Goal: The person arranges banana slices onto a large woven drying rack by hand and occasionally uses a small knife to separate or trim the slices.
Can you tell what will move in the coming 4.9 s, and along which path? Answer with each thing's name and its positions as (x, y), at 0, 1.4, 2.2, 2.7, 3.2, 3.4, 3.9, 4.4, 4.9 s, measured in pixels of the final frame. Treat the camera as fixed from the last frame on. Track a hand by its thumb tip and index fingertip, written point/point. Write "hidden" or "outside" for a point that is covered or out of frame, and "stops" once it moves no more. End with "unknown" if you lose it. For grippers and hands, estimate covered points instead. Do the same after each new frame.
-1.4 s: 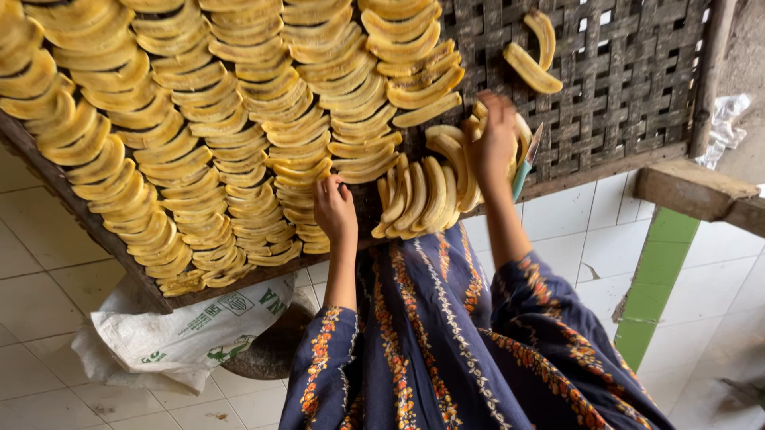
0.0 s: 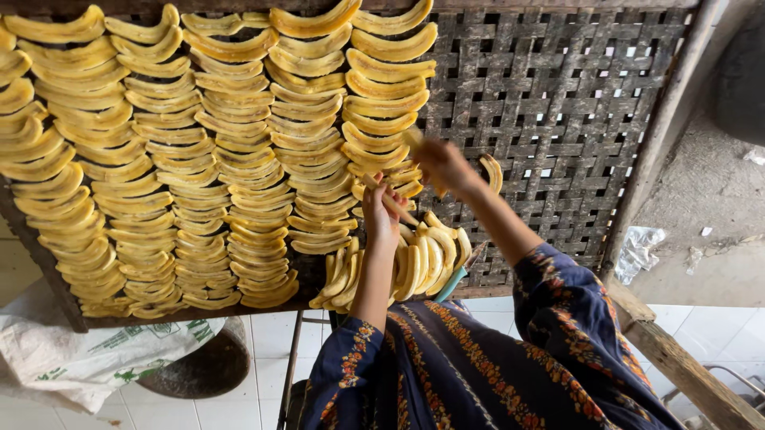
curved banana slice with brown tip: (493, 173) (493, 173) (492, 160) (487, 255) stops
yellow banana slice: (418, 146) hidden (430, 333) stops
yellow banana slice: hidden (471, 60) (493, 28) stops
yellow banana slice: hidden hidden hidden hidden (381, 277) (395, 243) (467, 130) (468, 182) (427, 322)
yellow banana slice: hidden hidden hidden hidden hidden (357, 253) (336, 277) (361, 259) (379, 277)
left hand: (384, 185)/(382, 175) (412, 153)/(400, 131) (364, 193)/(366, 181) (383, 261)/(369, 243) (385, 271)/(384, 259) (369, 254)/(378, 246) (337, 272)/(340, 260) (361, 261)/(357, 247) (372, 269)/(363, 255)
right hand: (419, 152)/(415, 159) (498, 59)/(496, 62) (493, 168)/(501, 150) (407, 266)/(425, 253) (389, 279)/(391, 279) (402, 236)/(396, 240) (483, 126)/(481, 109) (465, 167)/(465, 156) (387, 294)/(376, 283)

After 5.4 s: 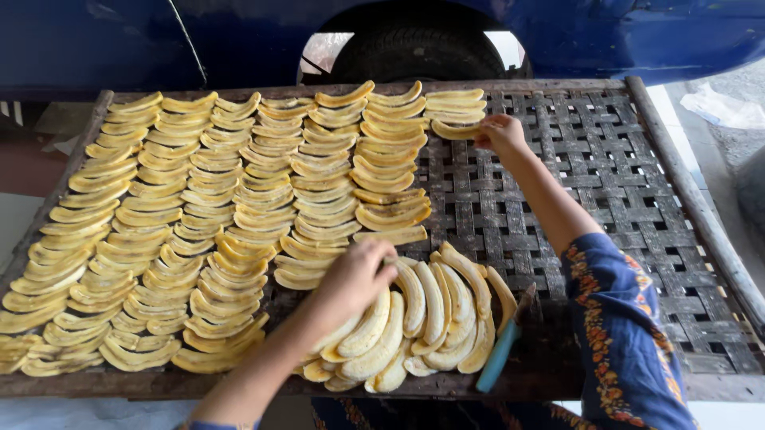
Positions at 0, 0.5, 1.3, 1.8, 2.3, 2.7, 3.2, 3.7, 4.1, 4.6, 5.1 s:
yellow banana slice: (459, 130) (470, 93) stops
yellow banana slice: hidden hidden (407, 241) (436, 149) (452, 103) (465, 101) stops
yellow banana slice: hidden hidden hidden (396, 239) (400, 191) (447, 135) (460, 120) (465, 113) stops
yellow banana slice: hidden hidden hidden hidden hidden hidden hidden (423, 264) (423, 257) (439, 159) (450, 124)
left hand: (396, 271)/(392, 258) (404, 312)/(403, 278) (422, 254)/(432, 243) (398, 236)/(407, 226) (395, 201)/(400, 204) (442, 137)/(439, 133) (436, 185)/(442, 174) (410, 276)/(433, 251) (420, 252)/(423, 252) (414, 157)/(414, 161) (425, 124)/(426, 121)
right hand: (482, 125)/(481, 122) (470, 214)/(465, 211) (416, 256)/(411, 225) (443, 151)/(445, 149) (449, 115)/(445, 100) (459, 125)/(454, 128) (465, 137)/(483, 106) (456, 292)/(430, 277) (451, 313)/(425, 281) (465, 157)/(459, 160) (469, 129)/(468, 125)

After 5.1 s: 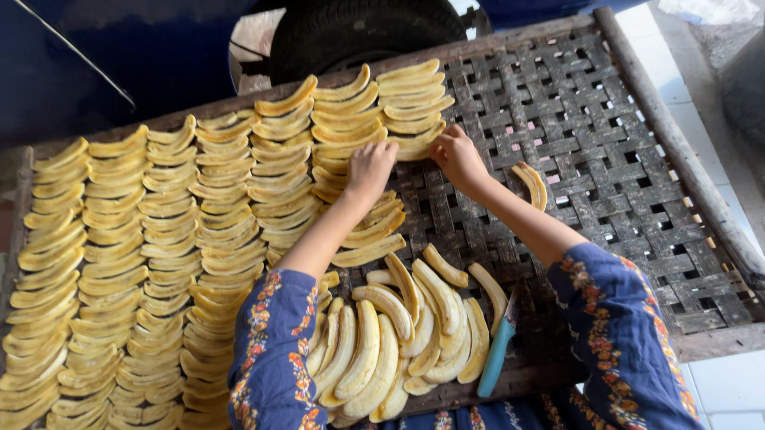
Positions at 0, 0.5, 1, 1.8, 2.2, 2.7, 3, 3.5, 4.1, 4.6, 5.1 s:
yellow banana slice: (414, 150) (433, 158) stops
yellow banana slice: hidden (390, 261) (423, 162) (434, 172) stops
yellow banana slice: hidden hidden hidden (405, 214) (399, 227) (399, 233) (440, 181) (424, 184) (415, 186) (408, 190) (429, 195)
yellow banana slice: hidden hidden hidden hidden (391, 208) (308, 257) (300, 283) (321, 291) (336, 294) (372, 292) (385, 291)
left hand: (389, 152)/(389, 150) (373, 262)/(372, 264) (398, 330)/(403, 308) (402, 224)/(394, 215) (397, 214)/(393, 205) (319, 234)/(331, 238) (296, 258)/(322, 252) (320, 268)/(343, 269) (337, 272)/(357, 272) (376, 281)/(389, 284) (393, 283)/(388, 275)
right hand: (434, 152)/(432, 148) (412, 306)/(390, 296) (433, 173)/(417, 147) (412, 224)/(413, 207) (406, 252)/(397, 227) (402, 248)/(393, 235) (453, 171)/(451, 163) (442, 189)/(442, 163) (443, 197)/(422, 172) (404, 204)/(397, 170) (385, 276)/(374, 261)

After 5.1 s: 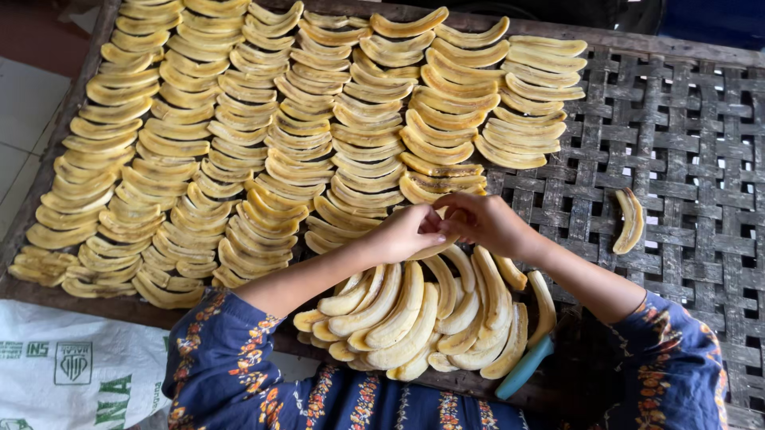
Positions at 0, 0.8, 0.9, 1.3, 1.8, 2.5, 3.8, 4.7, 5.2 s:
yellow banana slice: (433, 242) (510, 182) (517, 182) stops
yellow banana slice: hidden (450, 264) (450, 264) (448, 244) (491, 195) (497, 215) hidden hidden hidden
yellow banana slice: hidden hidden hidden hidden (440, 276) (429, 264) (514, 213) (518, 204) (518, 204)
yellow banana slice: hidden hidden hidden hidden hidden hidden hidden (376, 380) (581, 79)
yellow banana slice: hidden hidden hidden hidden hidden hidden hidden (420, 412) (376, 387)
left hand: (443, 238)/(439, 228) (297, 326)/(294, 315) (270, 342)/(268, 334) (253, 390)/(246, 383) (260, 404)/(255, 399) (275, 398)/(272, 395) (295, 392)/(292, 383) (397, 380)/(415, 355) (378, 388)/(392, 374)
right hand: (445, 227)/(438, 209) (517, 208)/(528, 185) (470, 247)/(468, 222) (456, 257)/(457, 227) (502, 196)/(498, 184) (424, 280)/(409, 242) (512, 244)/(524, 222) (401, 373)/(401, 352) (598, 82)/(602, 72)

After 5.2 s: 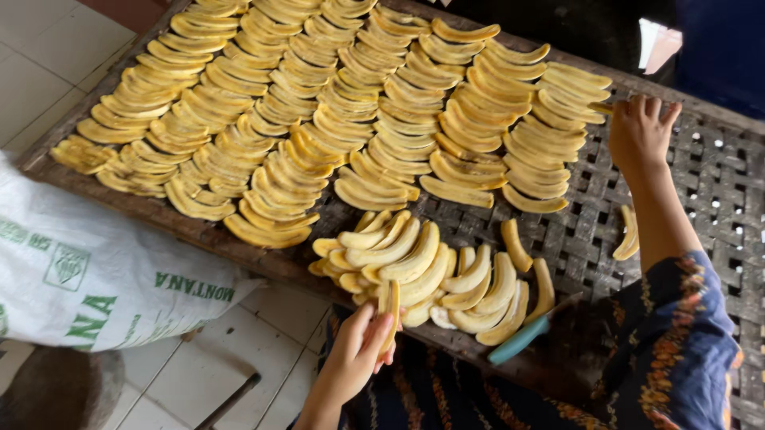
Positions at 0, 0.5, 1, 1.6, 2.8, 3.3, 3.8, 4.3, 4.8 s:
yellow banana slice: (606, 110) (643, 91) (663, 93) stops
yellow banana slice: (390, 313) (438, 255) (511, 240) (635, 112) (656, 107) stops
yellow banana slice: hidden hidden hidden hidden (444, 233) (594, 130) (634, 125) (655, 120) (655, 120)
left hand: (390, 318)/(403, 313) (430, 285)/(428, 261) (484, 268)/(477, 251) (440, 269)/(432, 240) (426, 300)/(404, 282) (441, 280)/(422, 248) (446, 280)/(414, 254) (433, 273)/(413, 265) (431, 301)/(409, 255)
right hand: (620, 116)/(624, 109) (642, 98)/(641, 89) (547, 205)/(541, 190) (652, 115)/(636, 122) (437, 284)/(417, 263) (618, 123)/(605, 124) (654, 133)/(674, 124) (488, 249)/(470, 226) (480, 249)/(456, 241)

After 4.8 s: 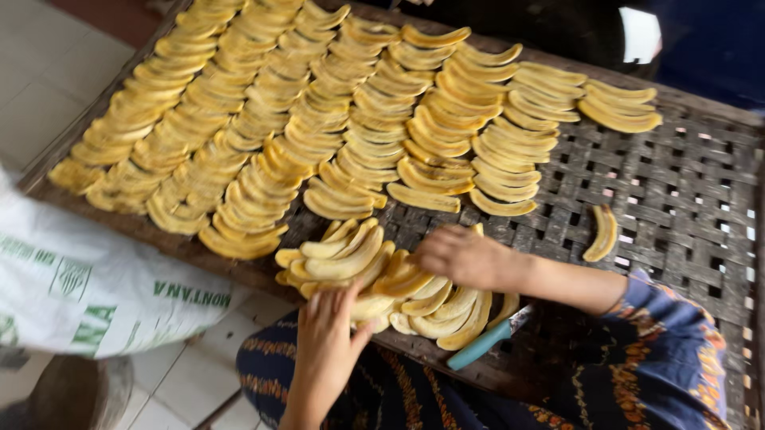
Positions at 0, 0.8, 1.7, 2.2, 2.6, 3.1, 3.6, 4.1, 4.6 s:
yellow banana slice: (404, 282) (602, 142) (613, 141) (601, 136) stops
yellow banana slice: hidden (380, 294) (389, 294) (377, 305) (373, 307) (381, 289) (450, 217) (603, 159) (604, 156)
left hand: (379, 321)/(356, 275) (363, 328)/(349, 302) (381, 330)/(367, 302) (390, 316)/(363, 283) (386, 313)/(369, 288) (395, 300)/(376, 275) (384, 305)/(377, 296) stops
right hand: (434, 265)/(408, 258) (632, 157)/(635, 129) (583, 155)/(591, 150) (393, 308)/(381, 285) (393, 313)/(371, 280) (401, 298)/(384, 274) (479, 205)/(465, 196) (642, 159)/(639, 154) (536, 202)/(537, 165)

